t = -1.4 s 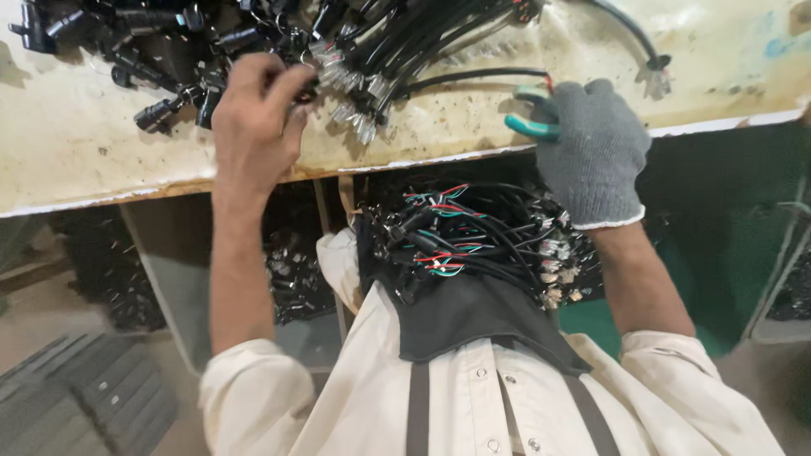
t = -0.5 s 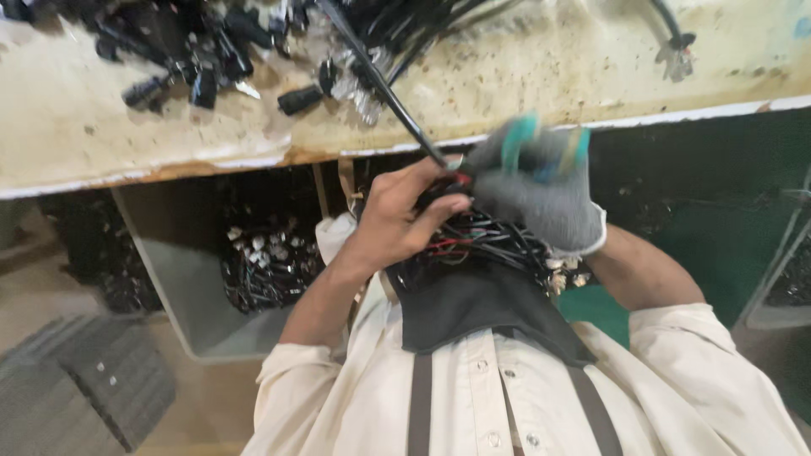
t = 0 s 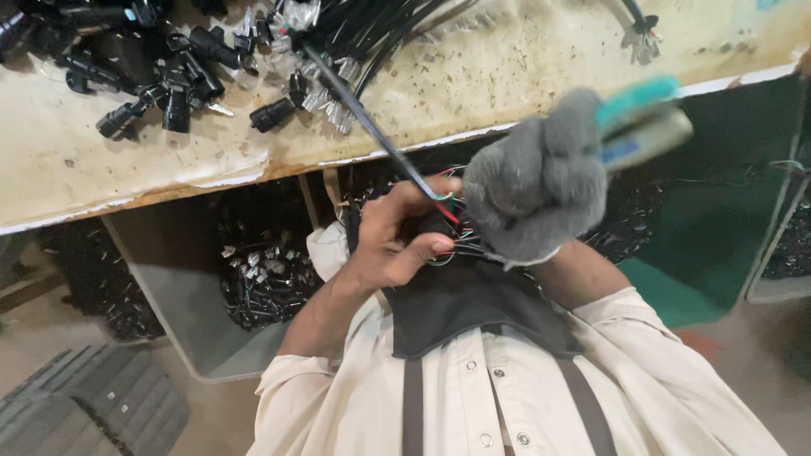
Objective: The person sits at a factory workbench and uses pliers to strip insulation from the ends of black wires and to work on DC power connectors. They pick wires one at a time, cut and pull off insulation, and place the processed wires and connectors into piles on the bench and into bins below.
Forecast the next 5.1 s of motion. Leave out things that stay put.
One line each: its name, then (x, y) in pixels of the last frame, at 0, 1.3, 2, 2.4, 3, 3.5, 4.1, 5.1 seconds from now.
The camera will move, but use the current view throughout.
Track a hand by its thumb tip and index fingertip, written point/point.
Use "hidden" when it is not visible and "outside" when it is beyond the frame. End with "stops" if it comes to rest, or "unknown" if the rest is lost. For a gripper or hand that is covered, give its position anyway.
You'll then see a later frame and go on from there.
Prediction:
teal-handled pliers: (615, 133) (399, 115) (482, 57) (503, 92) (461, 227) (455, 200) (499, 192) (650, 207)
black cylindrical connector: (272, 114) (242, 129) (377, 158) (392, 171) (405, 174) (402, 197) (408, 204) (433, 206)
black cable with colored wires: hidden (460, 13) (379, 48) (400, 67) (396, 112) (350, 115) (348, 163) (392, 174)
left hand: (460, 241)/(456, 176) (259, 123)/(232, 119) (404, 182)/(396, 147) (405, 182)/(405, 149) (425, 176)/(433, 155) (432, 190)/(428, 162) (431, 202)/(438, 177) (440, 218)/(451, 188)
right hand: (468, 192)/(475, 174) (415, 76)/(402, 47) (501, 57)/(472, 30) (503, 86)/(511, 71) (466, 185)/(458, 177) (449, 183)/(460, 171) (452, 213)/(438, 175) (475, 201)/(476, 195)

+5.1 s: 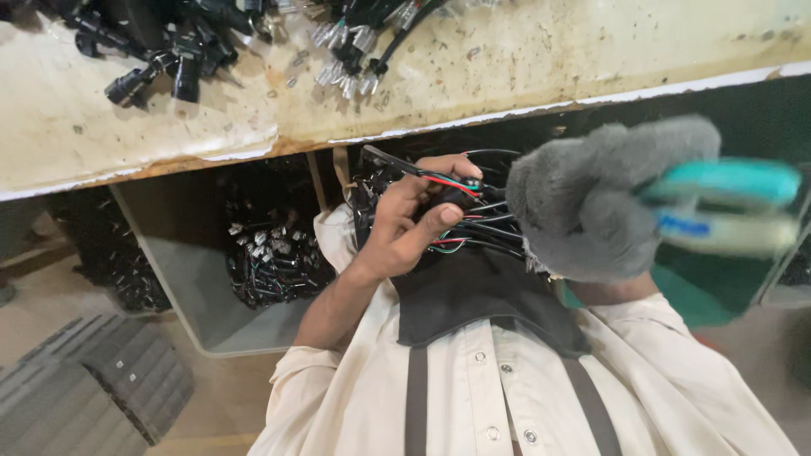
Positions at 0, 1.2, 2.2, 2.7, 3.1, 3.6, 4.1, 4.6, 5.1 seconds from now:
teal-handled pliers: (684, 206) (602, 6) (524, 159) (628, 96) (557, 86) (486, 76) (498, 98) (575, 88) (530, 194)
black cylindrical connector: hidden hidden (434, 183) (454, 211) hidden hidden hidden hidden hidden
black cable with colored wires: hidden outside (415, 74) (398, 135) hidden hidden hidden hidden hidden
bunch of black cables: hidden hidden hidden (369, 1) (383, 0) outside (389, 15) stops
black cylindrical connector: hidden hidden hidden hidden hidden (203, 70) (181, 75) (417, 185) (416, 167)
black cable with colored wires: hidden hidden hidden hidden hidden hidden (409, 50) (433, 43) (372, 83)
left hand: (455, 213)/(467, 183) (333, 131)/(339, 98) (458, 182)/(462, 151) (471, 219)/(472, 157) (323, 149)/(289, 107) (224, 66)/(173, 24) (196, 93)/(160, 70) (422, 197)/(437, 158) (431, 169)/(442, 138)
right hand: (492, 197)/(494, 190) (587, 4)/(581, 8) (474, 177)/(473, 169) (484, 130)/(491, 118) unknown

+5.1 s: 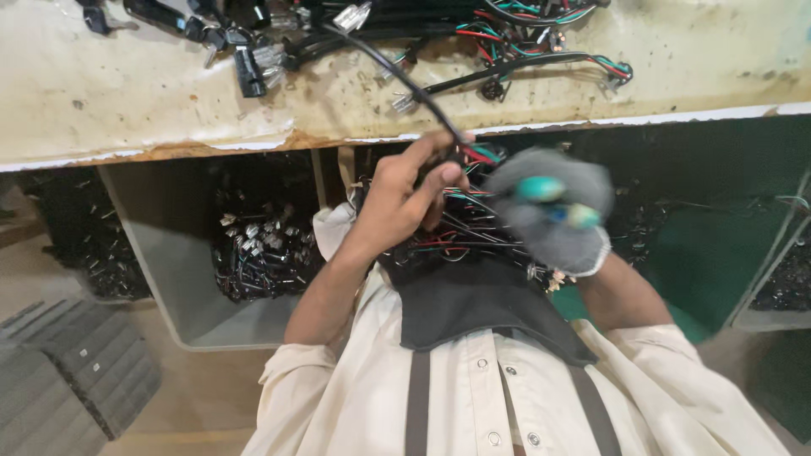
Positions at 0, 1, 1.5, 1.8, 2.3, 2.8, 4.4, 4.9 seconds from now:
teal-handled pliers: (553, 203) (550, 127) (530, 127) (504, 260) (675, 208) (601, 99) (698, 242) (489, 78)
black cylindrical connector: (437, 167) (479, 167) (438, 173) (452, 199) (450, 229) hidden hidden hidden
black cable with colored wires: (403, 79) (428, 70) (424, 68) (400, 137) (406, 188) hidden hidden hidden
black cylindrical connector: (250, 73) (250, 73) (250, 73) (250, 73) (250, 73) (250, 73) (466, 236) hidden
black cable with colored wires: (501, 70) (501, 70) (501, 70) (501, 70) (501, 70) (482, 80) (444, 144) hidden
left hand: (452, 170)/(465, 141) (493, 174)/(503, 126) (447, 181)/(462, 155) (475, 198)/(485, 187) (472, 232)/(481, 195) (334, 150)/(295, 121) (487, 256)/(498, 210) (437, 275)/(453, 232)
right hand: (504, 182)/(502, 177) (521, 118)/(526, 105) (500, 139)/(518, 106) (477, 219)/(470, 208) (508, 187)/(520, 167) (610, 107)/(617, 86) (523, 208)/(526, 185) (498, 65)/(504, 24)

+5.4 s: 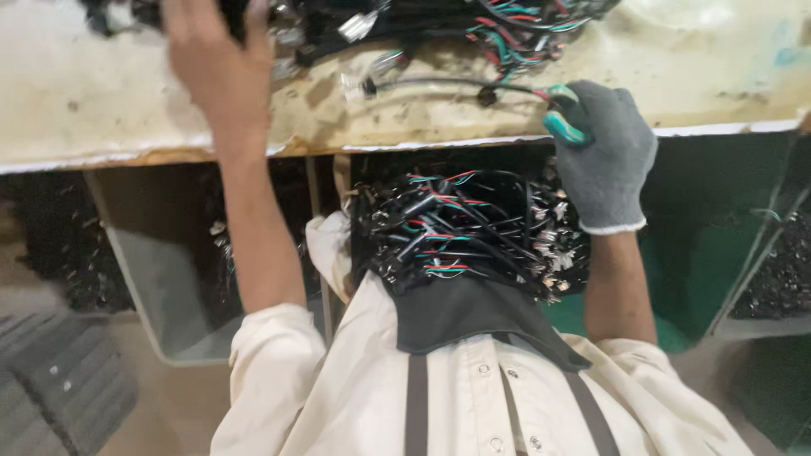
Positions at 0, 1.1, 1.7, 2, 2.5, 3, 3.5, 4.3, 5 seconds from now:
teal-handled pliers: (565, 114) (476, 256) (606, 84) (478, 71) (522, 118) (578, 91) (473, 257) (681, 235) (517, 158)
black cylindrical connector: hidden (439, 201) (492, 215) (423, 239) hidden hidden hidden hidden hidden
black cable with colored wires: (450, 81) (362, 139) (431, 128) (526, 259) hidden hidden hidden hidden hidden
black cylindrical connector: hidden hidden hidden hidden (272, 34) (288, 46) (440, 193) (455, 228) hidden
black cable with colored wires: hidden hidden hidden hidden (443, 65) (462, 74) (372, 140) (408, 190) hidden
left hand: outside (461, 199)/(469, 175) (490, 230)/(498, 162) (428, 227)/(429, 174) (259, 61)/(264, 23) (296, 79)/(264, 24) (445, 194)/(458, 181) (472, 228)/(484, 203) (320, 71)/(326, 31)
right hand: (562, 122)/(573, 100) (479, 209)/(478, 203) (500, 134)/(520, 121) (500, 77)/(508, 44) (523, 133)/(542, 109) (551, 100)/(561, 79) (478, 213)/(470, 213) (487, 214)/(503, 198) (527, 138)/(527, 120)

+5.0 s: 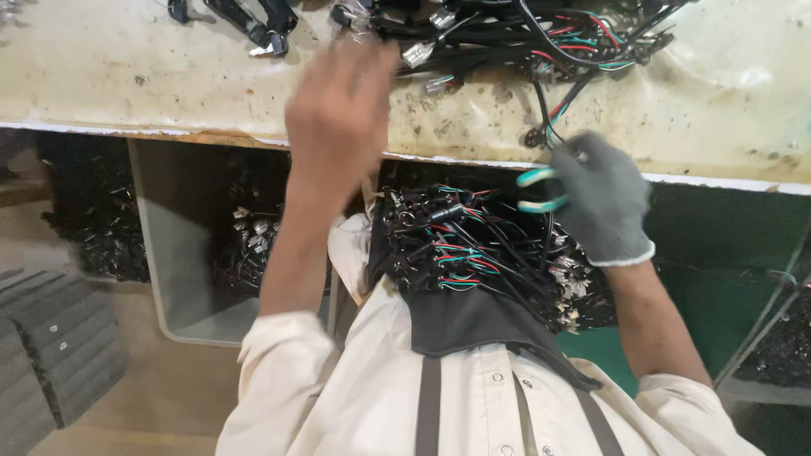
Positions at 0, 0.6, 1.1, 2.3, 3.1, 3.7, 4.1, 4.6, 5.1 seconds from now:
teal-handled pliers: (547, 190) (565, 177) (494, 255) (597, 86) (586, 159) (580, 150) (524, 285) (694, 269) (493, 152)
black cylindrical connector: hidden (374, 116) (475, 204) hidden hidden hidden hidden hidden hidden
black cable with colored wires: (539, 91) (547, 102) (537, 113) (528, 285) hidden hidden hidden hidden hidden
black cylindrical connector: hidden hidden hidden hidden hidden (477, 175) (486, 218) (476, 245) hidden
black cable with colored wires: hidden hidden hidden hidden (545, 69) (541, 78) (494, 113) (442, 127) (528, 269)
left hand: (377, 83)/(391, 49) (367, 131)/(388, 81) (495, 206)/(508, 187) (477, 288)/(483, 255) unknown
right hand: (559, 172)/(562, 155) (561, 174)/(579, 151) (505, 245)/(512, 222) (608, 103)/(619, 66) (582, 153)/(598, 146) (588, 152)/(608, 136) (523, 251)/(524, 246) (549, 217)/(549, 218) (526, 132)/(518, 120)

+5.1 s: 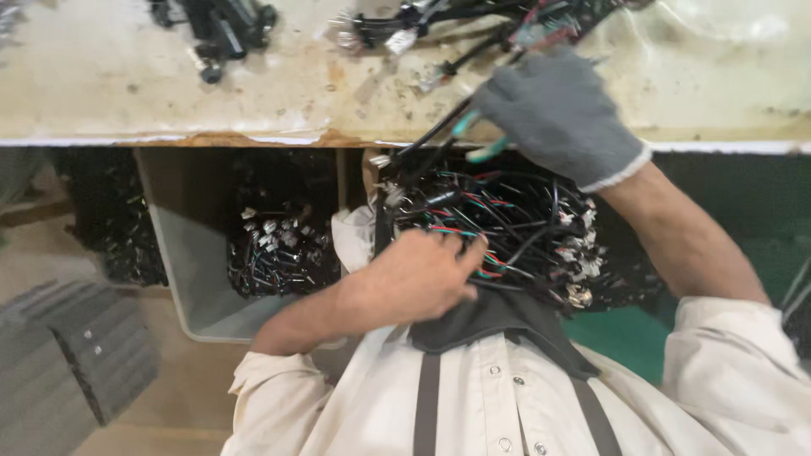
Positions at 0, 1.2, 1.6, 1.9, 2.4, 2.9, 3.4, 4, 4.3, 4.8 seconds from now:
teal-handled pliers: (488, 134) (681, 66) (518, 240) (723, 253) (681, 186) (574, 107) (559, 103) (578, 110) (513, 225) (768, 209)
black cylindrical connector: hidden (430, 161) (467, 196) (470, 208) (467, 200) hidden hidden hidden hidden hidden
black cable with colored wires: hidden (560, 41) (431, 115) (429, 127) (409, 154) (506, 132) hidden hidden hidden hidden
black cylindrical connector: hidden hidden hidden hidden hidden hidden (224, 2) (468, 147) (488, 170) (490, 184)
black cable with colored wires: hidden hidden hidden hidden hidden hidden outside (545, 28) (590, 9) (506, 45)
left hand: (466, 282)/(486, 230) (457, 178)/(446, 132) (487, 213)/(494, 175) (490, 228)/(495, 191) (486, 220)/(489, 183) (472, 230)/(520, 182) (251, 23)/outside (469, 161)/(488, 134) (500, 176)/(514, 159) (508, 194)/(519, 172)
right hand: (521, 110)/(511, 98) (605, 86)/(623, 55) (500, 217)/(508, 208) (546, 191)/(556, 182) (555, 177)/(570, 160) (547, 90)/(552, 71) (563, 102)/(581, 82) (585, 115)/(600, 62) (533, 188)/(527, 172) (570, 161)/(578, 156)

